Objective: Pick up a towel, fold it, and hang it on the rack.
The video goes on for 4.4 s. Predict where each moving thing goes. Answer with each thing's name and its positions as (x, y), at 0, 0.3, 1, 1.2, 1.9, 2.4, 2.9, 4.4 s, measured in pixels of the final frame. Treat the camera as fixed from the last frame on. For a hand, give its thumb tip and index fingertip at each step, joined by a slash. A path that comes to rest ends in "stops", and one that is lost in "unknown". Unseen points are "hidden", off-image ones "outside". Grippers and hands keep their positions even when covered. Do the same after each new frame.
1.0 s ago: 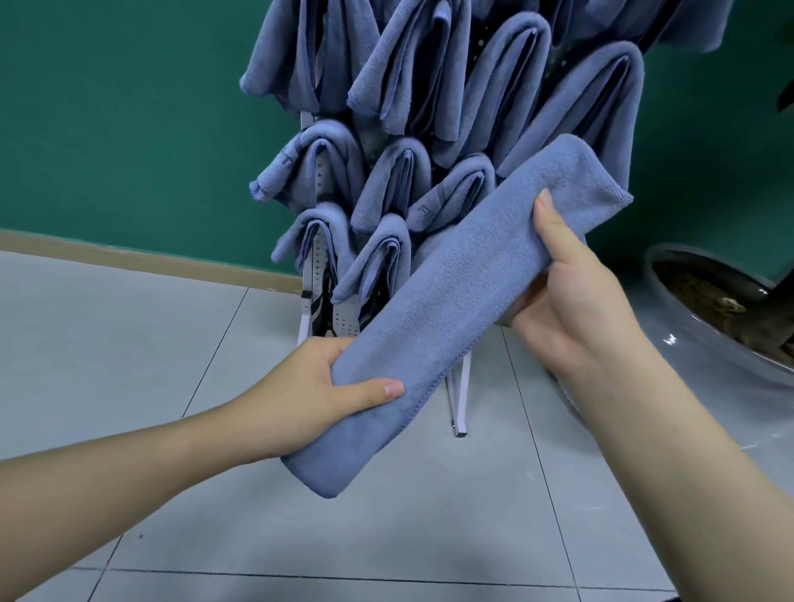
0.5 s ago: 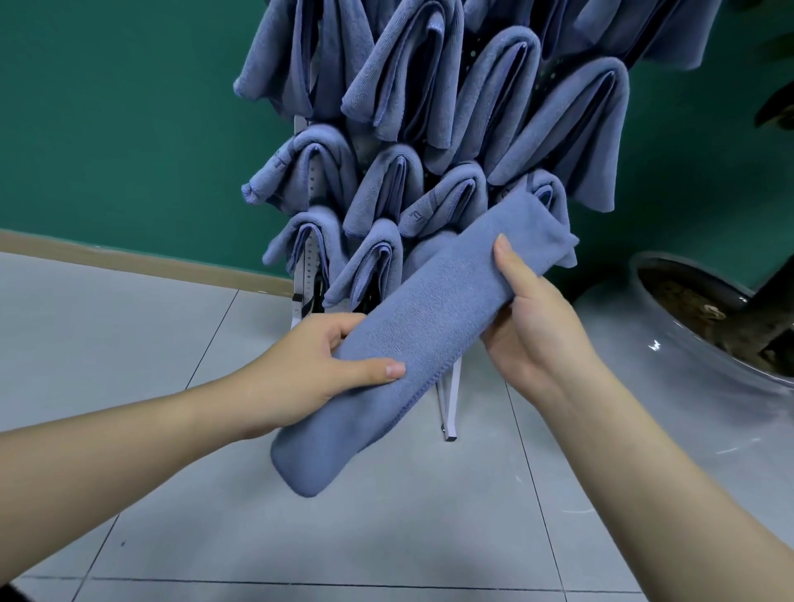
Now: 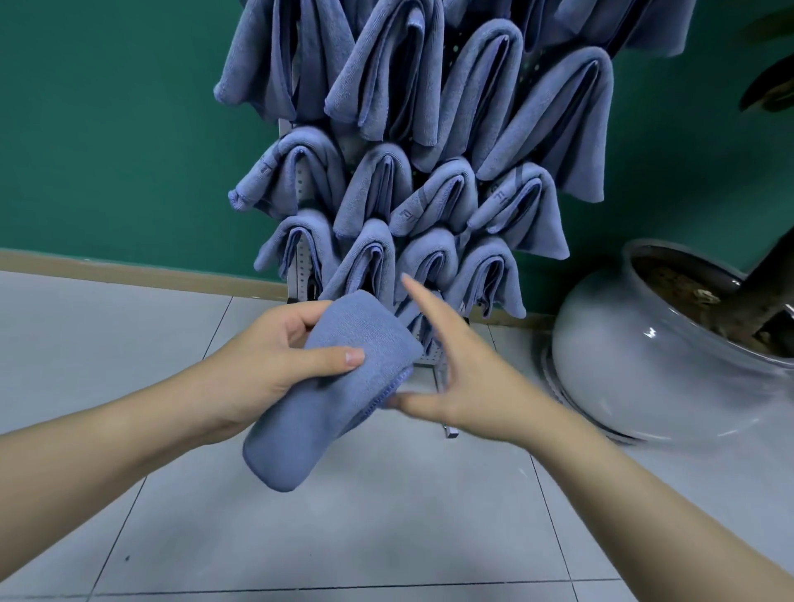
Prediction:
folded blue towel: (354, 360) (362, 373) (425, 411) (474, 384) (496, 329) (494, 304) (481, 308) (476, 313)
left hand: (357, 359)/(377, 336) (328, 397)/(396, 347) (404, 425)/(428, 390) (440, 433)/(434, 378) (519, 352)/(484, 316) (469, 313)/(481, 302) (457, 315)/(468, 305) (464, 309)/(469, 305)
right hand: (385, 398)/(398, 281) (396, 376)/(388, 295) (445, 391)/(448, 332) (493, 365)/(497, 322) (513, 328)/(498, 311) (512, 312)/(497, 299) (499, 312)/(496, 307) (488, 308)/(482, 310)

